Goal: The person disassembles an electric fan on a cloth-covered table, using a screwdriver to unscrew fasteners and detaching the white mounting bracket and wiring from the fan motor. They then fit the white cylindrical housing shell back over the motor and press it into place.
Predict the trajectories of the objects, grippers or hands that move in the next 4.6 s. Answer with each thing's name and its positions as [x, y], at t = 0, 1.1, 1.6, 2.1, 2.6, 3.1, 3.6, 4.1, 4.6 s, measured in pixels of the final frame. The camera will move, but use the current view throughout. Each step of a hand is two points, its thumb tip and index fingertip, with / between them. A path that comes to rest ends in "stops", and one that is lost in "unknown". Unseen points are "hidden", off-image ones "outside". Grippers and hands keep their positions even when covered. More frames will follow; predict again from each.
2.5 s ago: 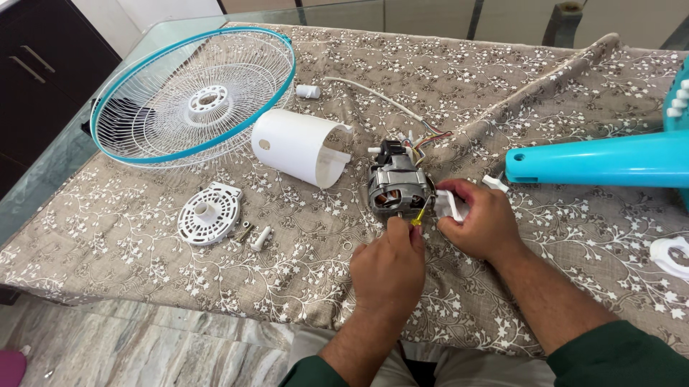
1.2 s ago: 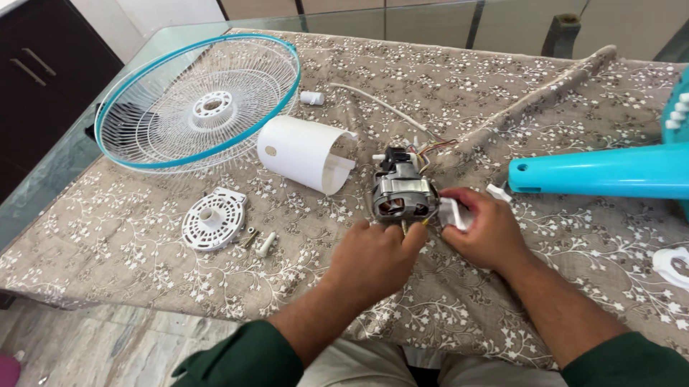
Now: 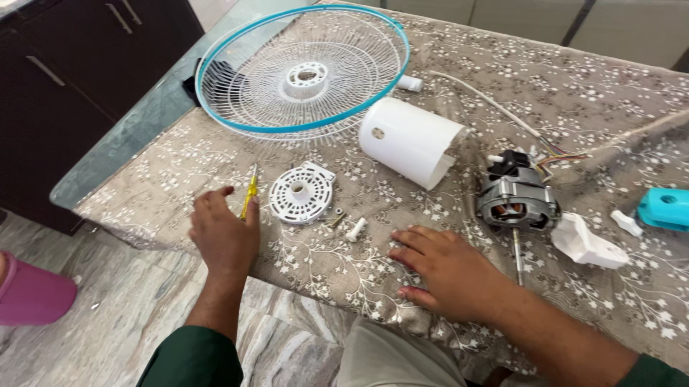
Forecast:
yellow-handled screwdriver: [251, 193] [269, 190] stops
grey metal fan motor: [516, 196] [524, 197] [513, 181] [564, 226] [551, 226] [523, 232] [520, 241] [503, 246] [523, 238]
white mounting bracket: [587, 242] [591, 245] [600, 219] [685, 267] [675, 259] [638, 250] [632, 236] [588, 203] [598, 209]
white cylindrical housing shell: [410, 142] [410, 142] [410, 142] [410, 142] [410, 142] [425, 144] [476, 188] [485, 205] [486, 196]
left hand: [253, 201]/[230, 190] [551, 241]/[506, 147] [553, 213]/[499, 146] [604, 277]/[551, 169] [401, 190]/[433, 101] [413, 179]/[430, 102] [440, 214]/[486, 138] [450, 227]/[497, 162] [464, 234]/[452, 126]
right hand: [403, 291]/[389, 248] [587, 272]/[598, 225] [592, 242]/[608, 217] [611, 224]/[559, 211] [619, 235]/[554, 207] [559, 248]/[539, 220] [557, 251]/[531, 220] [525, 227]/[524, 223] [574, 231]/[565, 279]

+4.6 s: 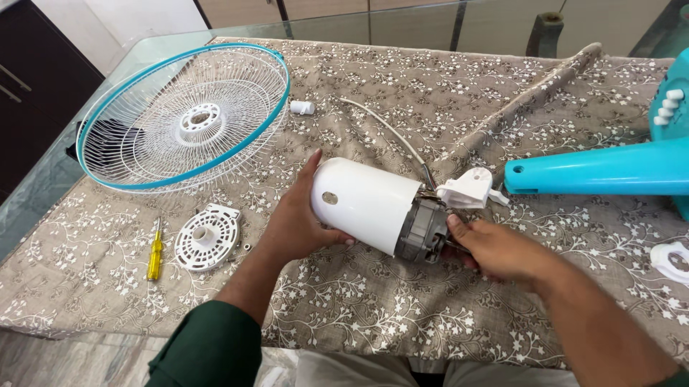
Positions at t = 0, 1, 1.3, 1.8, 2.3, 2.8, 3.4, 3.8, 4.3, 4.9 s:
white mounting bracket: [467, 189] [444, 185] [442, 174] [442, 158] [440, 157] [440, 157] [440, 157] [440, 157] [403, 138] [404, 137]
white cylindrical housing shell: [365, 205] [402, 223] [403, 210] [401, 194] [397, 195] [397, 195] [397, 195] [402, 195] [410, 184] [408, 187]
small white plastic pin knob: [266, 263] [266, 263] [266, 263] [266, 263] [266, 263] [267, 256] [398, 235] [490, 219] [477, 159] [476, 161]
left hand: [354, 245]/[318, 149] [391, 258]/[349, 179] [394, 244]/[349, 170] [397, 227]/[347, 160] [352, 232]/[319, 186] [274, 259]/[265, 251] [385, 240]/[381, 230] [371, 235]/[374, 147] [399, 230]/[372, 165] [388, 240]/[362, 167]
right hand: [450, 215]/[460, 258] [447, 238]/[447, 235] [450, 221]/[451, 222] [446, 243]/[441, 204] [472, 183]/[469, 178] [337, 295]/[328, 280] [410, 252]/[407, 230] [470, 205]/[466, 211] [450, 150]/[463, 148] [453, 165]/[445, 166]

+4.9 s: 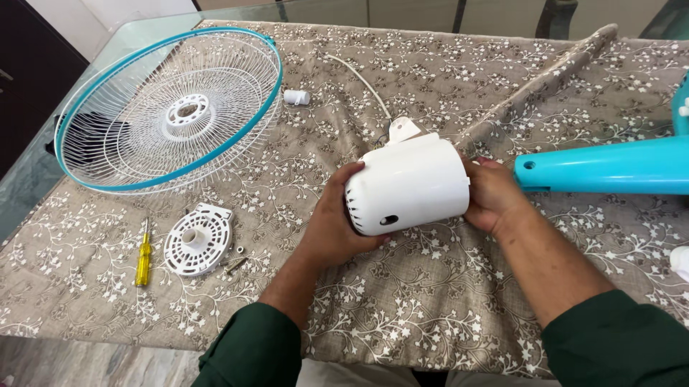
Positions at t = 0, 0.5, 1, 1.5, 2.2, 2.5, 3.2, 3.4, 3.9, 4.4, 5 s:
small white plastic pin knob: [480, 157] [479, 158] [476, 158] [489, 162] [456, 234] [436, 237] [414, 230] [408, 233] [459, 212] [531, 189] hidden
left hand: [387, 242]/[359, 165] [386, 234]/[358, 166] [408, 238]/[384, 181] [396, 247]/[379, 166] [393, 244]/[365, 165] [395, 242]/[365, 164] [393, 242]/[364, 164] [393, 241]/[363, 164] [391, 248]/[362, 170] [386, 244]/[364, 168] [384, 242]/[365, 168]
right hand: [456, 160]/[447, 161] [456, 156]/[448, 155] [460, 145]/[450, 152] [472, 154]/[468, 155] [435, 234]/[418, 219] [434, 240]/[430, 232] [409, 240]/[418, 222] [404, 243]/[411, 225] [451, 216]/[454, 209] [505, 168]/[508, 179] [456, 150]/[444, 154]

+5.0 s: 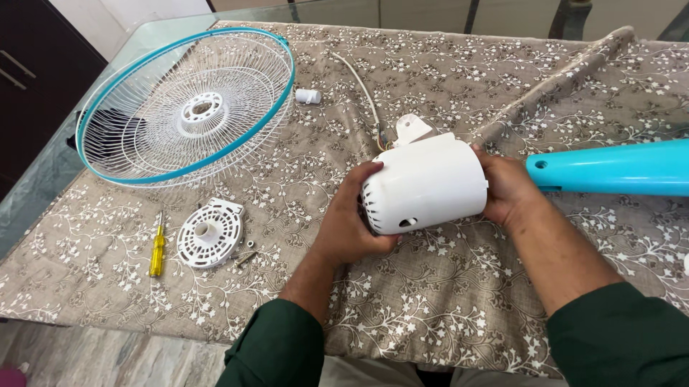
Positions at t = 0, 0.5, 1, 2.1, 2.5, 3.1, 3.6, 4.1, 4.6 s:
small white plastic pin knob: hidden hidden hidden [419, 230] [418, 223] [414, 221] [411, 221] [403, 225] [403, 225]
left hand: [395, 238]/[378, 164] [410, 230]/[410, 215] [413, 223]/[407, 217] [409, 231]/[408, 208] [418, 234]/[386, 167] [419, 237]/[382, 166] [413, 232]/[384, 170] stops
right hand: [470, 149]/[457, 153] [470, 145]/[452, 154] [510, 148]/[497, 158] [411, 243]/[426, 228] [406, 239]/[420, 216] [400, 237]/[421, 210] [410, 234]/[422, 226] [400, 236]/[411, 224] [412, 222]/[412, 227]

